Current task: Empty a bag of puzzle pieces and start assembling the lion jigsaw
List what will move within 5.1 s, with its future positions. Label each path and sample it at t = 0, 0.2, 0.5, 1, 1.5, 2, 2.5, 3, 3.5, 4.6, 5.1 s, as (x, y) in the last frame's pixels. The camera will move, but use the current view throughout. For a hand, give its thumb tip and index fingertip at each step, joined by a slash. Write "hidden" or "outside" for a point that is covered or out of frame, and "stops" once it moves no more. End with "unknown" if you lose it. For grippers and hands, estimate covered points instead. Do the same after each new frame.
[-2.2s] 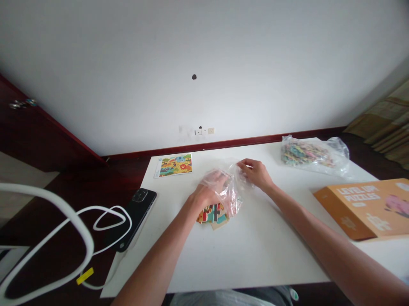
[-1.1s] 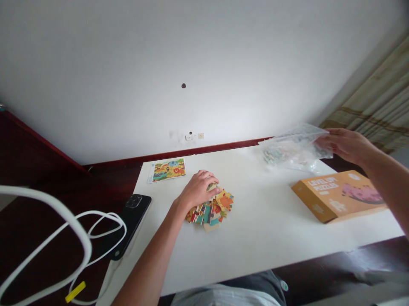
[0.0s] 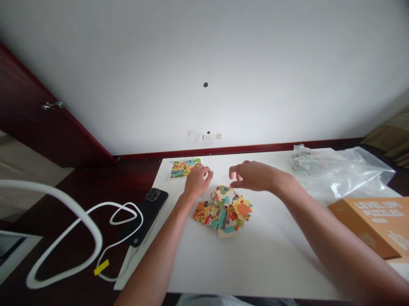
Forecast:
yellow and orange puzzle piece: hidden hidden (202, 211) (201, 214) (210, 186) (227, 168) (225, 164) (221, 168) stops
left hand: (212, 172)/(211, 176) (208, 172)/(208, 165) (202, 172)/(199, 165) (200, 168)/(200, 163) (199, 168)/(202, 163) (206, 176)/(212, 170) (210, 174)/(215, 166) (219, 174)/(224, 159) (219, 173)/(221, 165) (221, 172)/(220, 162) (220, 171)/(221, 161)
right hand: (233, 186)/(232, 181) (239, 189)/(237, 183) (240, 194)/(237, 186) (203, 231)/(198, 202) (216, 194)/(203, 179) (234, 168)/(220, 164) (230, 165)/(226, 156) (229, 167)/(223, 158) (215, 185)/(212, 179) (205, 218)/(197, 198) (204, 221)/(193, 210)

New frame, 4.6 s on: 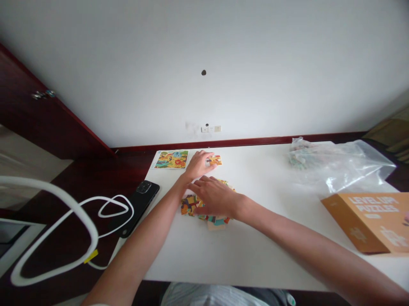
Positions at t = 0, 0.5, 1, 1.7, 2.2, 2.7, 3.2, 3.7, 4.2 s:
brown and orange puzzle piece: (189, 206) (186, 209) (235, 157) (233, 159) (234, 162) (235, 166) stops
teal, gray and yellow puzzle piece: hidden hidden (186, 206) (186, 206) (186, 206) (186, 209) (195, 189) (216, 158) (214, 156)
left hand: (215, 165)/(215, 155) (214, 164)/(215, 154) (212, 163)/(214, 154) (213, 163)/(215, 155) (212, 163)/(214, 154) (212, 163)/(214, 154) (211, 157)/(211, 150) stops
right hand: (195, 211)/(188, 191) (194, 214)/(183, 202) (240, 159)/(231, 153) (232, 167)/(231, 156) (222, 171)/(215, 163) (190, 220)/(189, 202) (204, 192)/(191, 181) (223, 160)/(213, 152) (220, 155)/(217, 150)

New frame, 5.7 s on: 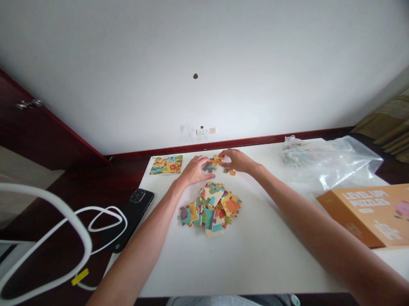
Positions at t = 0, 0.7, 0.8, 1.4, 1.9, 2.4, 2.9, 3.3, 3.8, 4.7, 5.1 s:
brown and orange puzzle piece: (229, 171) (229, 171) (229, 171) (232, 181) stops
teal and yellow puzzle piece with purple patch: (188, 214) (188, 214) (188, 214) (188, 214) (188, 214) (185, 218) (213, 179) (233, 171) (230, 181) stops
left hand: (214, 175)/(213, 164) (210, 169)/(211, 158) stops
right hand: (223, 164)/(220, 157) (227, 163)/(224, 156) (230, 163)/(229, 155) (235, 182)/(236, 174) (193, 218)/(189, 203) (192, 220)/(185, 212) (212, 171)/(206, 171) (232, 162)/(226, 161) (232, 173)/(226, 172) (218, 217)/(205, 198) (220, 201)/(205, 190)

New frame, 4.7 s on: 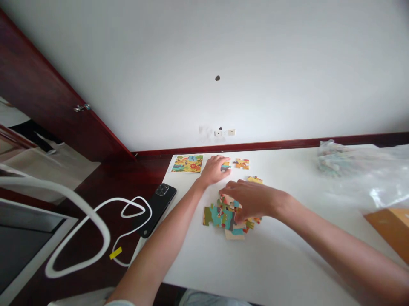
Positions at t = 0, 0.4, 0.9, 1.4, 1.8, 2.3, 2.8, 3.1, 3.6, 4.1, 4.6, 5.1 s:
cream and green puzzle piece: (230, 202) (230, 197) (264, 161) (240, 172) stops
left hand: (229, 170)/(231, 160) (230, 169)/(231, 160) (229, 169)/(230, 159) (228, 167)/(230, 159) (237, 177)/(236, 163) (236, 175)/(236, 162) (234, 170)/(234, 162) stops
right hand: (239, 220)/(225, 199) (241, 204)/(225, 192) (271, 167)/(255, 156) (253, 165)/(246, 159) (248, 162)/(246, 158) (249, 159)/(245, 156) (251, 157)/(248, 155) (255, 159)/(250, 157) (264, 172)/(256, 168) (263, 173)/(256, 169) (256, 181)/(253, 177) (254, 210)/(254, 199)

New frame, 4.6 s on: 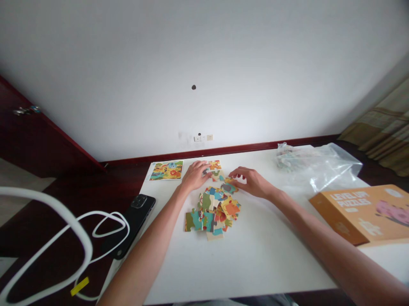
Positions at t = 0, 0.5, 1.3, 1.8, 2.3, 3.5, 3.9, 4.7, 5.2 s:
orange corner puzzle piece: (230, 207) (230, 207) (255, 190) (270, 195) (270, 198) (276, 200) stops
right hand: (231, 181)/(230, 178) (231, 209)/(230, 199) (245, 183)/(242, 185) (261, 189)/(262, 186) (274, 200)/(264, 192) (262, 189)/(264, 188) (238, 182)/(239, 181) (228, 214)/(220, 198) (227, 218)/(217, 201)

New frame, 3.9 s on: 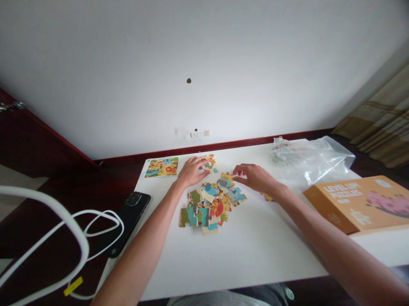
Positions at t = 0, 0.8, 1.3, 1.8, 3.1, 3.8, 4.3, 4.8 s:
red and yellow lion puzzle piece: (217, 207) (217, 206) (223, 202) (222, 194) (250, 174) (250, 174) (250, 174) (240, 173)
red, yellow and green puzzle piece: hidden hidden hidden (220, 212) (218, 214) (257, 176) (255, 173) (244, 175)
left hand: (210, 171)/(210, 162) (209, 171)/(209, 161) (209, 171)/(209, 162) (209, 171)/(209, 162) (210, 171)/(210, 162) (228, 175)/(232, 169) (245, 199)/(241, 199) (242, 191)/(242, 183)
right hand: (234, 177)/(235, 176) (224, 209)/(216, 193) (223, 212)/(213, 196) (229, 193)/(221, 186) (220, 225)/(215, 208) (253, 179)/(262, 176) (257, 168)/(252, 169) (249, 167)/(237, 167)

